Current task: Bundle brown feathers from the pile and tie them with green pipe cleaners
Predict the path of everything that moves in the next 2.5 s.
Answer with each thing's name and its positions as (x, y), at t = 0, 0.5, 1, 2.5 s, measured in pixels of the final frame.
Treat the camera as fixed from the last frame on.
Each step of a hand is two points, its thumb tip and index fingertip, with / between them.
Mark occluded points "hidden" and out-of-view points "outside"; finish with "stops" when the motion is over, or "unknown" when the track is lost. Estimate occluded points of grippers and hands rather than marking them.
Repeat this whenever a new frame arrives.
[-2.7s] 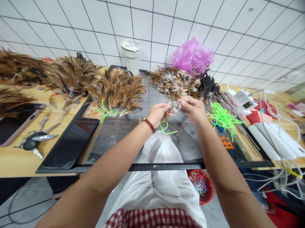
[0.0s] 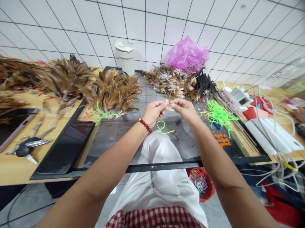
small bunch of brown feathers: (165, 108) (166, 114) (171, 112) (157, 107)
left hand: (170, 103)/(168, 107) (175, 108)/(173, 111) (174, 105)/(174, 107) (160, 95)/(160, 99)
right hand: (169, 106)/(170, 105) (173, 105)/(170, 103) (174, 104)/(173, 106) (178, 107)/(178, 107)

